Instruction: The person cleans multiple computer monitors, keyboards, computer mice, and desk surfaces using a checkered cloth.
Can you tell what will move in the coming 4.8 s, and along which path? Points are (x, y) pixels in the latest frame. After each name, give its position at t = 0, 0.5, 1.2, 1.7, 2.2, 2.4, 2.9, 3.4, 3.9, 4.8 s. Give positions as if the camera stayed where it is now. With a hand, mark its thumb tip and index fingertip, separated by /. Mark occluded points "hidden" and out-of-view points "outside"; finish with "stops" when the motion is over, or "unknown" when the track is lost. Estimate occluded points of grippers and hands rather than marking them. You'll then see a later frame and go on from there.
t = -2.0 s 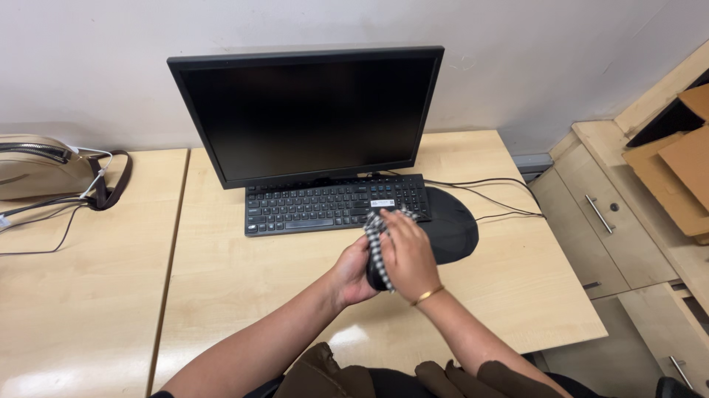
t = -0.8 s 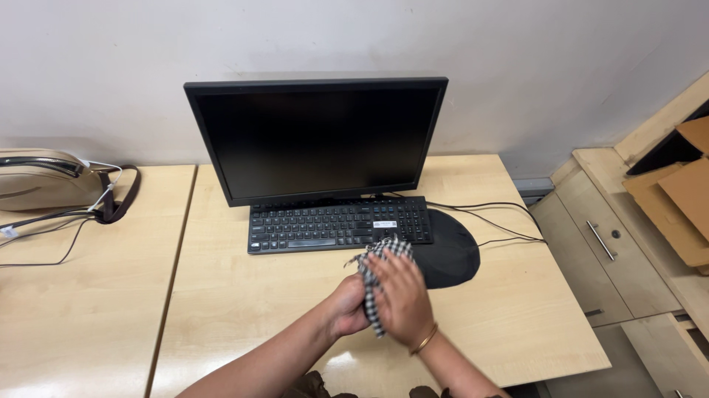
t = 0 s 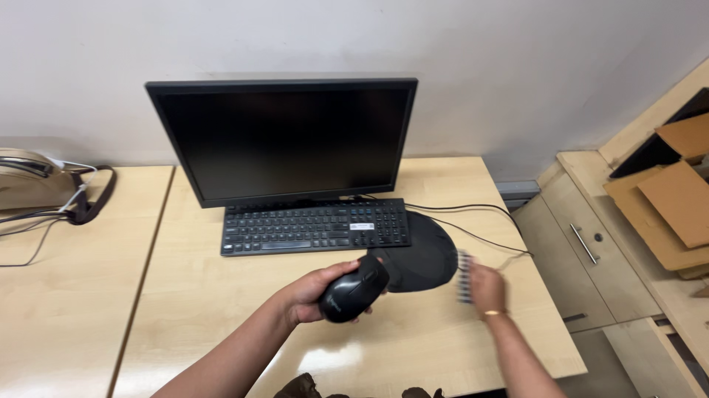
black and white checkered cloth: (465, 276) (550, 281) (566, 343) (459, 307) (519, 299) (583, 296) (485, 308) (539, 294) (480, 234) (420, 266)
black wired mouse: (354, 290) (450, 306) (484, 299) (466, 293) (532, 274) (598, 264) (514, 298) (484, 309) stops
black mouse pad: (414, 253) (414, 253) (414, 253) (414, 253) (404, 246) (411, 254) (478, 304) stops
black keyboard: (315, 228) (315, 228) (315, 228) (315, 228) (315, 228) (315, 228) (315, 228) (315, 228) (315, 228) (312, 255)
left hand: (357, 259)/(379, 272) (434, 293)/(438, 297) (470, 299)/(457, 292) (452, 307)/(440, 292) (398, 274)/(398, 261) (405, 280)/(404, 281) (443, 353)/(457, 332) (387, 293)/(391, 288) (262, 269)/(257, 258) (231, 254)/(231, 259)
right hand: (472, 259)/(470, 270) (585, 282)/(567, 285) (609, 341)/(579, 338) (455, 326)/(465, 300) (510, 290)/(531, 289) (576, 283)/(597, 279) (473, 322)/(486, 296) (559, 298)/(539, 292) (486, 231)/(482, 228) (418, 252)/(411, 260)

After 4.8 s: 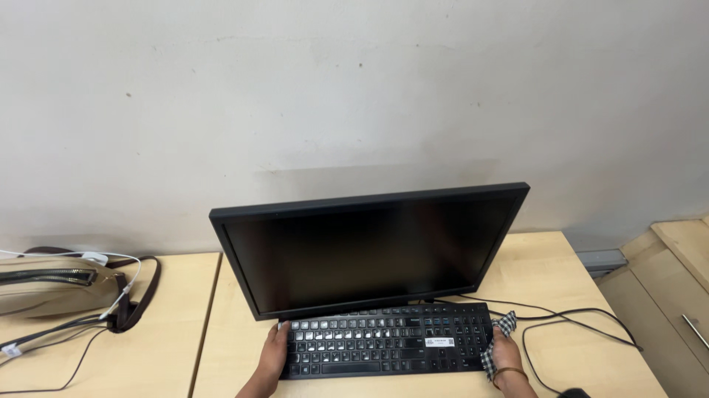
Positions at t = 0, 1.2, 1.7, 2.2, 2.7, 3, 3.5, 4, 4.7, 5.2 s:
black and white checkered cloth: (498, 337) (402, 388) (410, 373) (399, 380) (445, 386) (446, 381) (440, 380) (423, 388) (311, 384) (507, 370)
black keyboard: (385, 342) outside stops
left hand: (285, 324)/(283, 326) (280, 388)/(276, 359) (281, 392)/(279, 362) (280, 391)/(279, 363) (280, 394)/(279, 364) stops
right hand: (496, 322)/(485, 328) outside/(376, 379) outside/(396, 378) outside/(381, 381) outside/(432, 373) outside/(433, 378) (411, 394)/(427, 370) outside/(408, 378) outside/(284, 389) (494, 387)/(506, 370)

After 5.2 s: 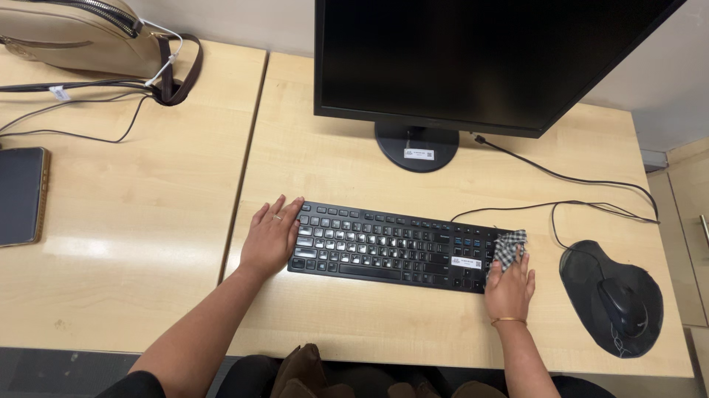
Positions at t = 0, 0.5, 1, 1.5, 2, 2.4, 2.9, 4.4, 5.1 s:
black and white checkered cloth: (510, 249) (400, 247) (318, 227) (452, 245) (462, 252) (456, 249) (454, 271) (449, 269) (446, 291)
right hand: (494, 259)/(507, 250) (378, 266)/(406, 235) (295, 247)/(301, 211) (447, 257)/(460, 233) (446, 261)/(455, 241) (442, 260)/(451, 235) (441, 286)/(450, 265) (435, 275)/(451, 255) (437, 293)/(449, 275)

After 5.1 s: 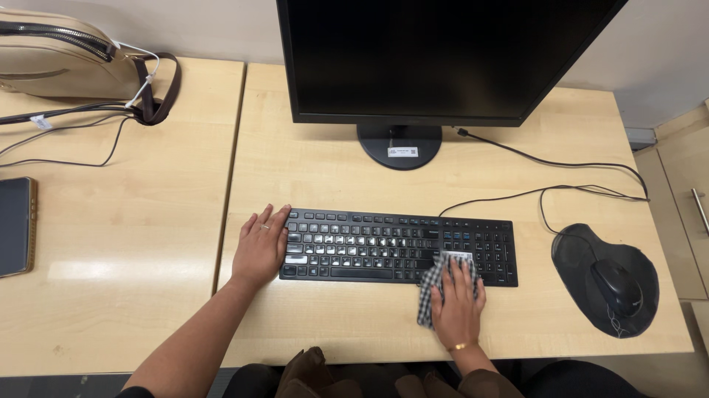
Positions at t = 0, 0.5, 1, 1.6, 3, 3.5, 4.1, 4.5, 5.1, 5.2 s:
black and white checkered cloth: (443, 286) (490, 243) (374, 237) (416, 258) (471, 250) (455, 231) (390, 253) (373, 251) (374, 274) (372, 270)
right hand: (434, 289)/(445, 270) (477, 235)/(498, 216) (346, 240)/(362, 212) (403, 266)/(412, 236) (469, 262)/(479, 238) (467, 236)/(473, 230) (395, 268)/(391, 262) (344, 259)/(360, 227) (350, 292)/(361, 254) (346, 286)/(361, 249)

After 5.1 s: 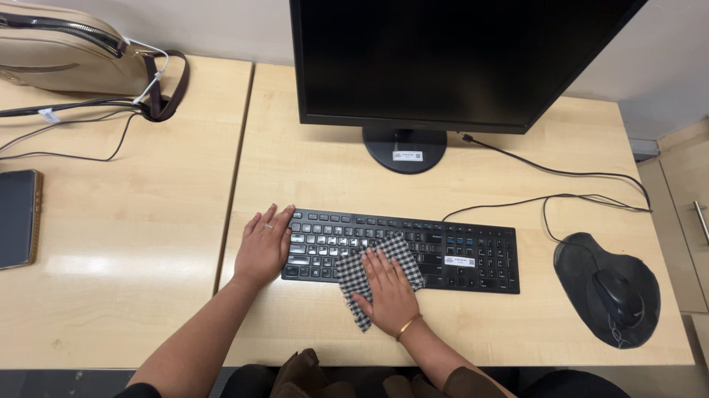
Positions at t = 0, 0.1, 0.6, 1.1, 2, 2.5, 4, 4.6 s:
black and white checkered cloth: (378, 276) (376, 272) (373, 270) (373, 270) (366, 265) (366, 263) (327, 259) (414, 237)
right hand: (353, 293)/(365, 256) (350, 288)/(365, 250) (348, 286)/(360, 252) (346, 287)/(357, 251) (338, 287)/(344, 249) (339, 286)/(353, 257) (302, 274)/(307, 237) (397, 230)/(416, 207)

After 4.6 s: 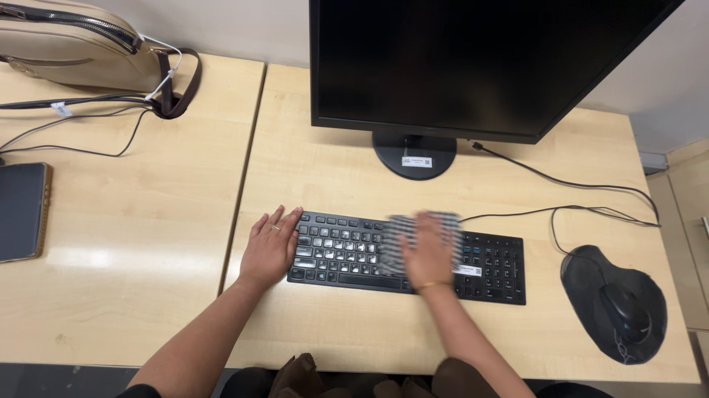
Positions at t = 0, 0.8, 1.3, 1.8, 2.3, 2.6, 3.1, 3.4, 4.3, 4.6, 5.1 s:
black and white checkered cloth: (421, 243) (402, 257) (482, 283) (483, 259) (480, 267) (472, 272) (469, 256) (479, 266) (413, 258) (424, 251) (388, 261)
right hand: (404, 235)/(423, 212) (376, 262)/(398, 230) (457, 288)/(491, 270) (458, 250)/(492, 233) (460, 256)/(493, 243) (455, 273)/(467, 248) (447, 252)/(468, 228) (457, 261)/(481, 238) (385, 262)/(405, 230) (395, 252)/(416, 223) (355, 275)/(368, 236)

